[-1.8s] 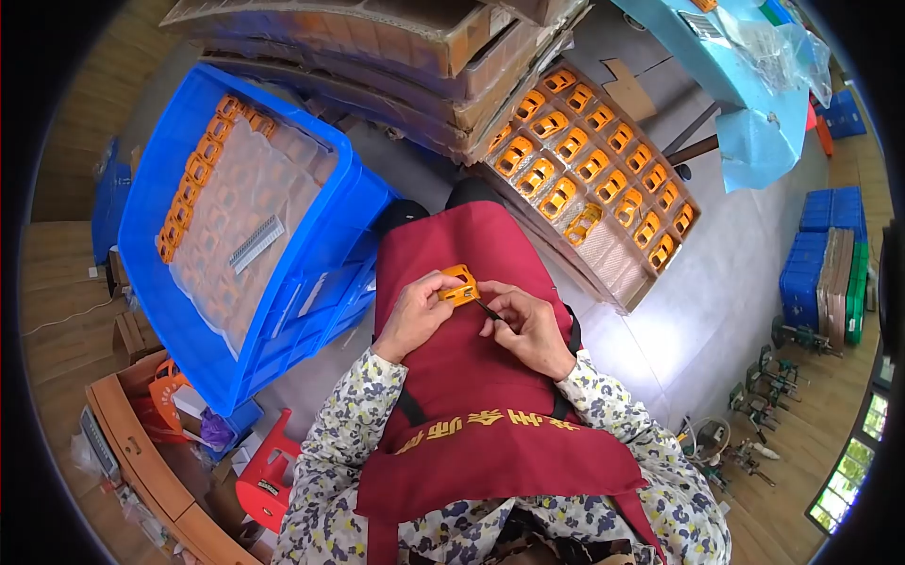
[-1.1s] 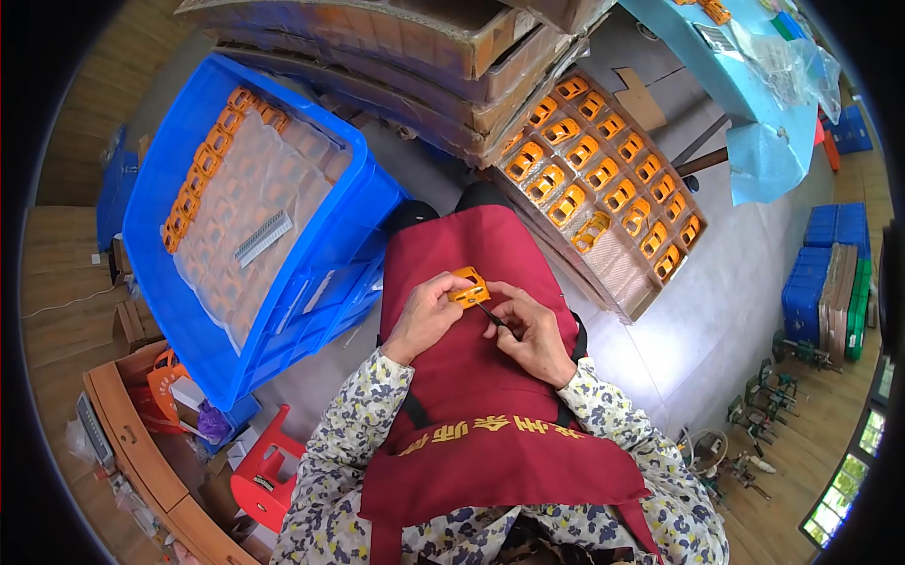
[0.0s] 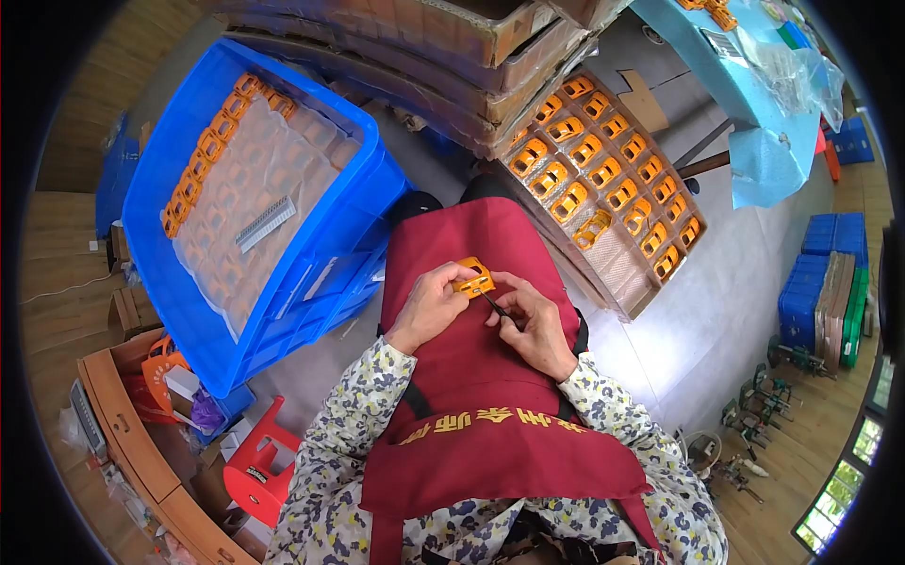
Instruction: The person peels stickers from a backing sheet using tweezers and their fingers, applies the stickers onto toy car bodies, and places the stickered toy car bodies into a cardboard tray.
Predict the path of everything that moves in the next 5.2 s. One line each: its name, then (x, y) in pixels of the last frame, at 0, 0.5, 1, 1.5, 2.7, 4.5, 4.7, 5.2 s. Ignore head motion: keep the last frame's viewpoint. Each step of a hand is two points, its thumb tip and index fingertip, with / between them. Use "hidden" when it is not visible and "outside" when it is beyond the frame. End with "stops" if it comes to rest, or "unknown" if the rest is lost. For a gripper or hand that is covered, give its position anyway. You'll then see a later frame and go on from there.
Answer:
orange toy car body: (474, 278) (472, 277) (508, 270) (560, 267) (609, 246) stops
black tweezers: (498, 307) (505, 307) (549, 301) (594, 294) (605, 248) (600, 229) (600, 231) (607, 235)
left hand: (467, 294)/(476, 277) (472, 287)/(465, 278) (520, 320)/(520, 308) (579, 319)/(585, 309) (533, 250)/(547, 233) (542, 244)/(558, 229) stops
right hand: (508, 322)/(499, 311) (514, 318)/(505, 306) (541, 301)/(547, 292) (580, 298)/(586, 291) (601, 245)/(604, 250) (592, 224)/(595, 224) (590, 227)/(594, 228) (595, 226)/(604, 237)

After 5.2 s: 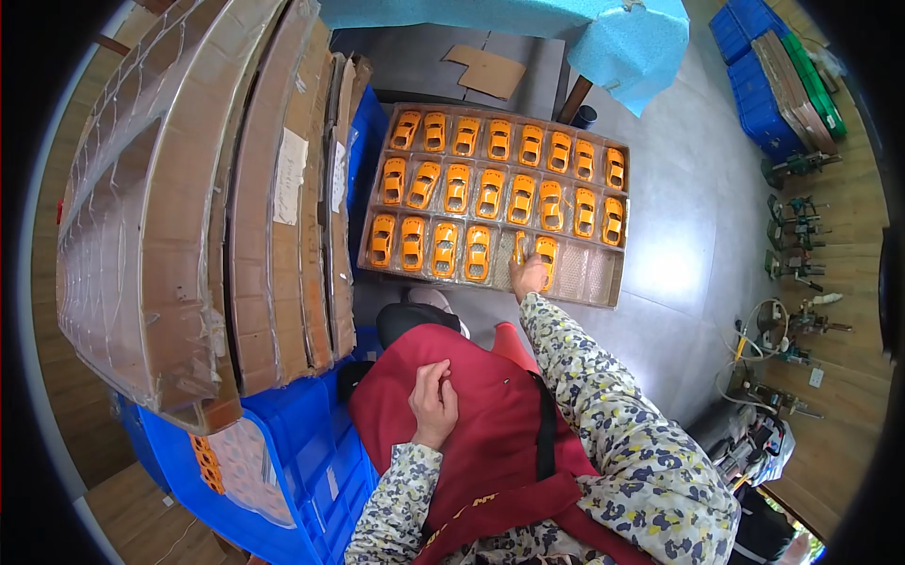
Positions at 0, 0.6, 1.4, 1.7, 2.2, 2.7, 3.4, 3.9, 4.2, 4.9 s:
black tweezers: (530, 258) (540, 257) hidden hidden hidden (406, 446) (401, 502) (403, 496) (403, 508) hidden
sticker backing sheet: hidden hidden (254, 480) (254, 480) (276, 449) (244, 513) (395, 500) (405, 483) (398, 484) (405, 500)
left hand: (446, 381)/(447, 362) (446, 382)/(447, 363) (431, 445)/(418, 426) (240, 503)/(240, 498) (263, 475)/(270, 478) (234, 551)/(235, 553) (373, 534)/(365, 536) (373, 508)/(372, 504) (368, 506)/(370, 504) (400, 506)/(412, 498)
right hand: (512, 261)/(529, 261) (517, 257)/(525, 257) (522, 284)/(526, 290) (537, 318)/(537, 325) (517, 336)/(517, 342) (411, 460)/(397, 448) (410, 517)/(395, 507) (409, 510)/(397, 496) (409, 511)/(396, 500) (451, 533)/(447, 524)

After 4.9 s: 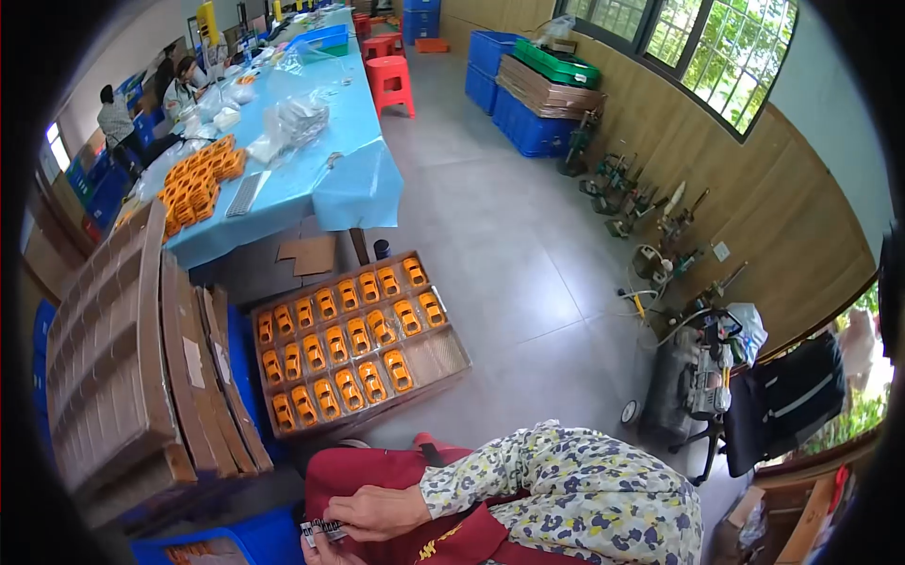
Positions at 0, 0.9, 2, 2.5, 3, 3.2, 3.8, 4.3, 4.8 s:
black tweezers: hidden (346, 530) hidden hidden (347, 532) (346, 532) (346, 532) (322, 535) (299, 542)
sticker backing sheet: (324, 531) (343, 536) (346, 536) (346, 537) (345, 538) (345, 538) (346, 538) outside outside
left hand: (312, 527)/(321, 522) (323, 543)/(321, 541) (325, 544)/(323, 541) unknown

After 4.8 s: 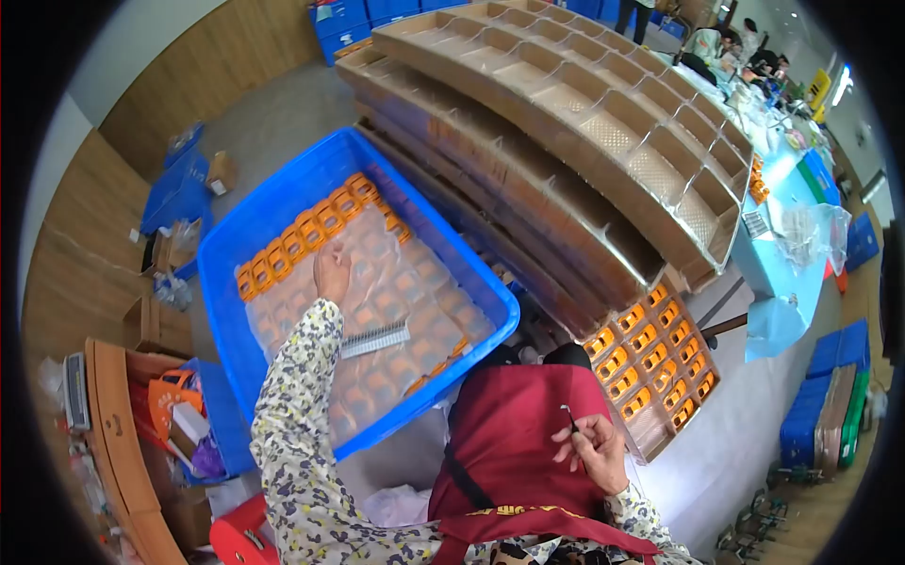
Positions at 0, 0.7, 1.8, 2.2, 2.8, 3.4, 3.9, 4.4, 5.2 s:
orange toy car body: hidden (360, 183) (567, 451) (567, 443) stops
black tweezers: (573, 422) (577, 417) (603, 469) (586, 469) stops
left hand: (344, 262)/(340, 250) (364, 188)/(367, 184) (564, 458)/(566, 450) stops
right hand: (577, 435)/(574, 428) (580, 435)/(581, 421) (605, 483)/(604, 474) (587, 479)/(588, 473) (584, 477)/(585, 471) stops

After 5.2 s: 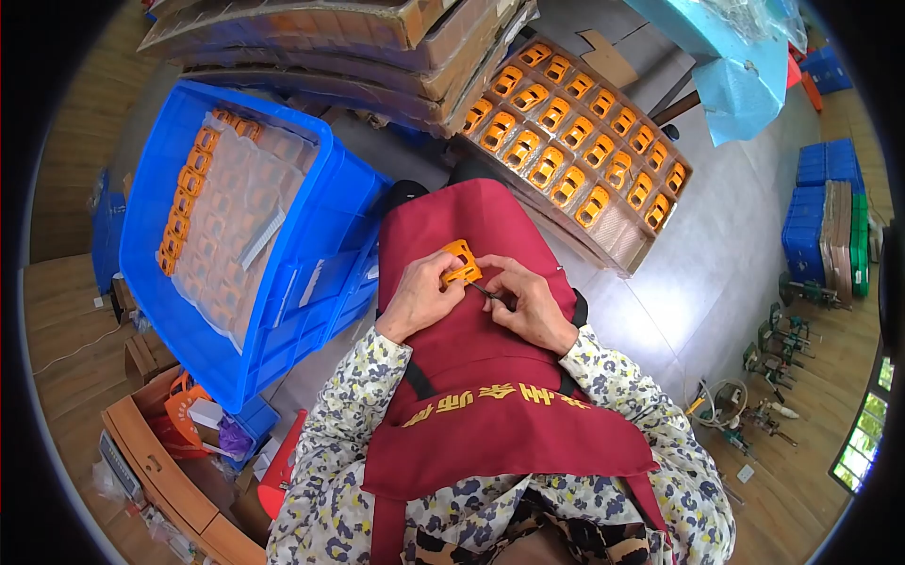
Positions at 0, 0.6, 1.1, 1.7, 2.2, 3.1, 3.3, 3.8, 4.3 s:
orange toy car body: (460, 263) (525, 237) (575, 232) (617, 230) (614, 225) (621, 219) (620, 221) (619, 215) (616, 229)
black tweezers: (488, 292) (561, 263) (598, 259) (626, 234) (620, 231) (610, 225) (609, 225) (617, 220) (625, 235)
left hand: (458, 282)/(458, 270) (529, 290)/(526, 278) (576, 283)/(586, 272) (745, 329)/(746, 310) (728, 361)/(746, 341) (501, 268)/(512, 257) (502, 263)/(510, 259) stops
right hand: (500, 303)/(495, 299) (545, 270)/(551, 269) (581, 261)/(588, 259) (615, 235)/(624, 241) (615, 230)/(616, 232) (607, 227)/(609, 230) (607, 230)/(611, 232) (610, 220)/(617, 222) (618, 226)/(622, 236)

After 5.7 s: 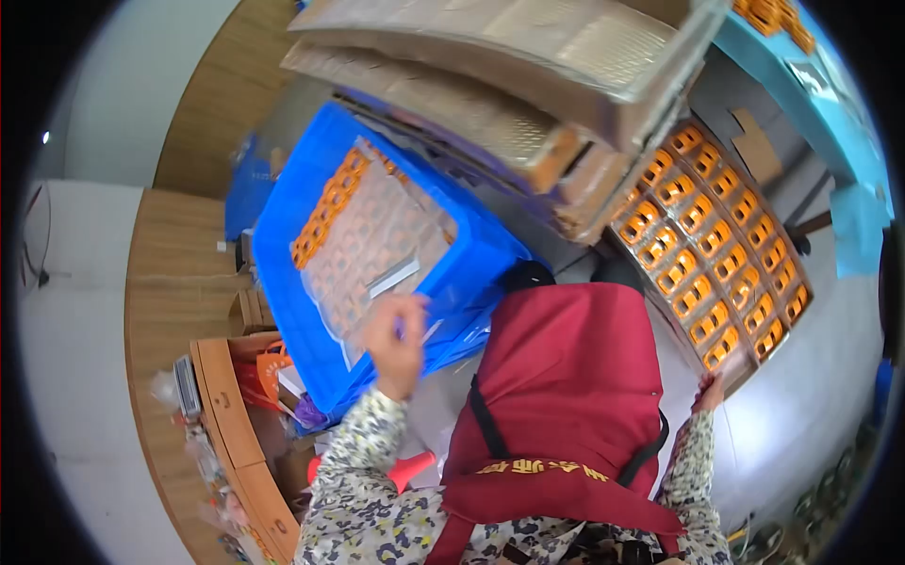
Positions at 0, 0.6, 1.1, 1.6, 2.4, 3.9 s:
black tweezers: hidden hidden (605, 428) (610, 434) (566, 411) (563, 414)
sticker backing sheet: (393, 278) (387, 283) (532, 439) (571, 451) (542, 416) (542, 419)
left hand: (415, 308)/(421, 302) (358, 277)/(358, 273) (502, 416)/(508, 408) (560, 434)/(564, 424) (540, 390)/(541, 387) (540, 396)/(540, 395)
right hand: (720, 370)/(708, 372) (707, 375)/(699, 378) (582, 443)/(590, 425) (578, 445)/(585, 433) (573, 428)/(576, 410) (572, 430)/(571, 412)

